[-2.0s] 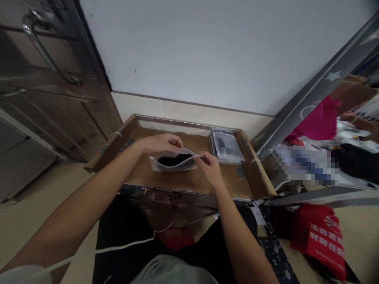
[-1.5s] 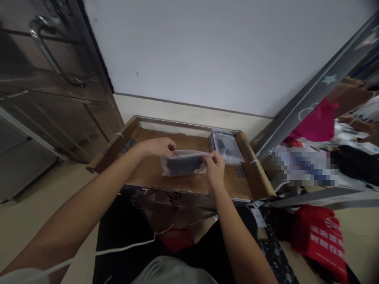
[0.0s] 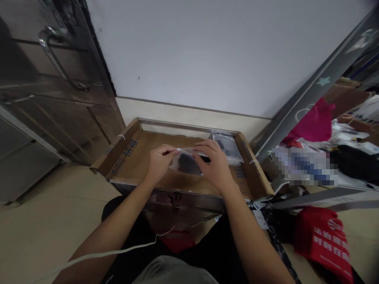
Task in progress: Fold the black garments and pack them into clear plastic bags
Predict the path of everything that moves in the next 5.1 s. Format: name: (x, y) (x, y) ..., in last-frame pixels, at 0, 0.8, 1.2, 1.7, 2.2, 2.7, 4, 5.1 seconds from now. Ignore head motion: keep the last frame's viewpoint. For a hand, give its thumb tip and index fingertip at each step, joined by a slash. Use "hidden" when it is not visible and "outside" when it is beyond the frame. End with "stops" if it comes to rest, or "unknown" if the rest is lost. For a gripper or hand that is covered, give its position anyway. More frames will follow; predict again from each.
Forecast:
frosted clear plastic bag: (188, 161) (181, 146) (182, 159) (183, 159) (184, 159) (185, 160) (178, 163) (223, 144)
black garment: (188, 163) hidden hidden hidden hidden hidden hidden (221, 143)
left hand: (179, 151)/(178, 152) (160, 142)/(158, 144) (164, 162)/(167, 164) (183, 158)/(186, 151) (182, 159)/(185, 151) (183, 161)/(185, 152) (164, 152)/(166, 145) (163, 152)/(165, 146)
right hand: (195, 152)/(191, 150) (210, 152)/(205, 152) (199, 169)/(192, 168) (186, 158)/(185, 150) (186, 159)/(186, 151) unknown

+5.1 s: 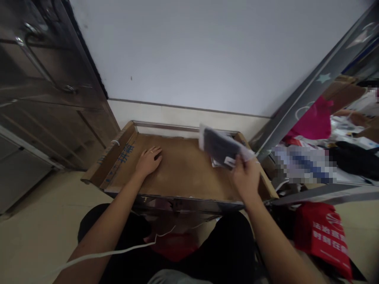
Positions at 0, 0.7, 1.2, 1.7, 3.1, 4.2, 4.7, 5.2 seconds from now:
left hand: (161, 156)/(163, 149) (161, 156)/(163, 150) (160, 156)/(162, 150) (160, 156)/(163, 150) (168, 150)/(171, 151) (169, 150)/(173, 149) (220, 152)/(220, 150) (212, 146)/(210, 145)
right hand: (238, 158)/(235, 144) (229, 160)/(222, 149) (209, 145)/(212, 138) (214, 142)/(217, 139) (192, 158)/(189, 159) (195, 158)/(191, 159) unknown

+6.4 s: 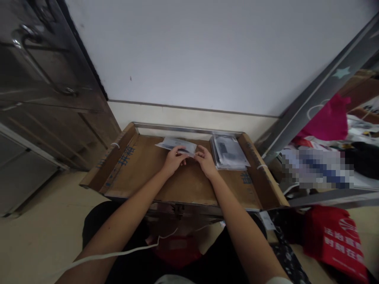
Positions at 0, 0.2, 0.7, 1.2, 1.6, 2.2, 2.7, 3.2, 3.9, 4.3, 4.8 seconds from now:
frosted clear plastic bag: (178, 146) (182, 146) (183, 146) (187, 148) (187, 148) (189, 151) (189, 149) (186, 148) (162, 143) (152, 142) (152, 143)
black garment: hidden hidden hidden (187, 156) (187, 156) (187, 165) (186, 172) (182, 175) stops
left hand: (189, 155)/(186, 148) (180, 150)/(175, 144) (161, 147)/(161, 145) (180, 159)/(186, 153) (180, 157)/(182, 154) (178, 166)/(180, 168) (183, 168)/(184, 170) (178, 156)/(180, 158) (177, 155)/(180, 149) (161, 151)/(164, 148) (169, 153)/(172, 148)
right hand: (194, 156)/(197, 146) (199, 156)/(202, 147) (201, 155)/(201, 149) (203, 157)/(199, 151) (199, 155)/(196, 153) (201, 158)/(198, 151) (203, 156)/(199, 148) (200, 153)/(197, 149) (190, 165)/(186, 161) (192, 165)/(186, 162) (194, 162)/(189, 160)

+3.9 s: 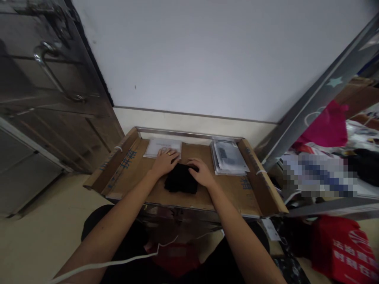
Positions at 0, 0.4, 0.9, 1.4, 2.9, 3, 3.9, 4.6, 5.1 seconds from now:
frosted clear plastic bag: (163, 148) (154, 146) stops
black garment: (181, 179) (181, 179) (182, 178) (183, 173) (183, 189) (183, 191) (184, 195) (185, 192) (185, 183)
left hand: (178, 159)/(181, 153) (162, 155)/(165, 152) (169, 157)/(173, 152) (192, 191)/(204, 187) (165, 183)/(169, 179) (165, 184)/(168, 180) (166, 214)/(167, 189) (162, 167)/(165, 168) (182, 182)/(179, 172)
right hand: (190, 169)/(186, 165) (192, 169)/(186, 166) (193, 167)/(189, 164) (199, 158)/(195, 160) (205, 206)/(200, 206) (205, 206)/(200, 207) (207, 218)/(202, 208) (213, 174)/(205, 173) (189, 172)/(189, 162)

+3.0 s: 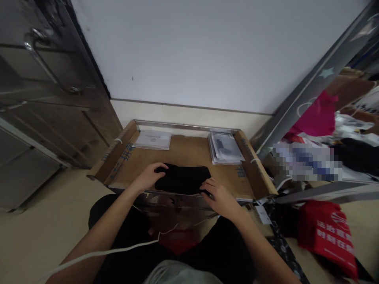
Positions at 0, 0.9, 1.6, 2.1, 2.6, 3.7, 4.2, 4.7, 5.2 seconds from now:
left hand: (166, 173)/(169, 170) (167, 199)/(167, 177) (163, 157)/(165, 158) (181, 171)/(178, 163) (138, 169)/(133, 162) (163, 164)/(167, 156) stops
right hand: (203, 192)/(199, 192) (205, 202)/(200, 193) (211, 162)/(203, 162) (188, 162)/(188, 152) (189, 171)/(193, 157) (187, 161)/(195, 151) (187, 160)/(196, 150) (222, 155)/(229, 150) (224, 152)/(230, 145)

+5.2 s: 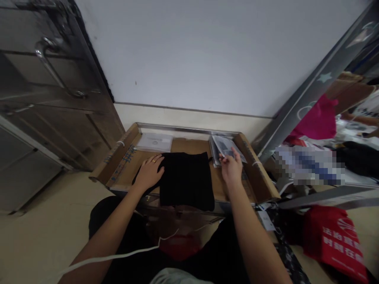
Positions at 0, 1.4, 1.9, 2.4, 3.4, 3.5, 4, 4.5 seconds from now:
frosted clear plastic bag: (227, 148) (190, 152) (190, 151) (190, 153) (188, 152) (190, 152) (193, 151) (193, 150)
left hand: (162, 167)/(165, 158) (175, 165)/(174, 160) (193, 165)/(184, 160) (180, 153)/(174, 149) (182, 150)/(176, 149) (185, 154)/(179, 151) (188, 148)/(185, 154) (191, 149)/(185, 150)
right hand: (225, 155)/(231, 148) (193, 165)/(189, 159) (193, 166)/(189, 157) (193, 167)/(190, 155) (194, 166)/(191, 152) (195, 165)/(192, 152) stops

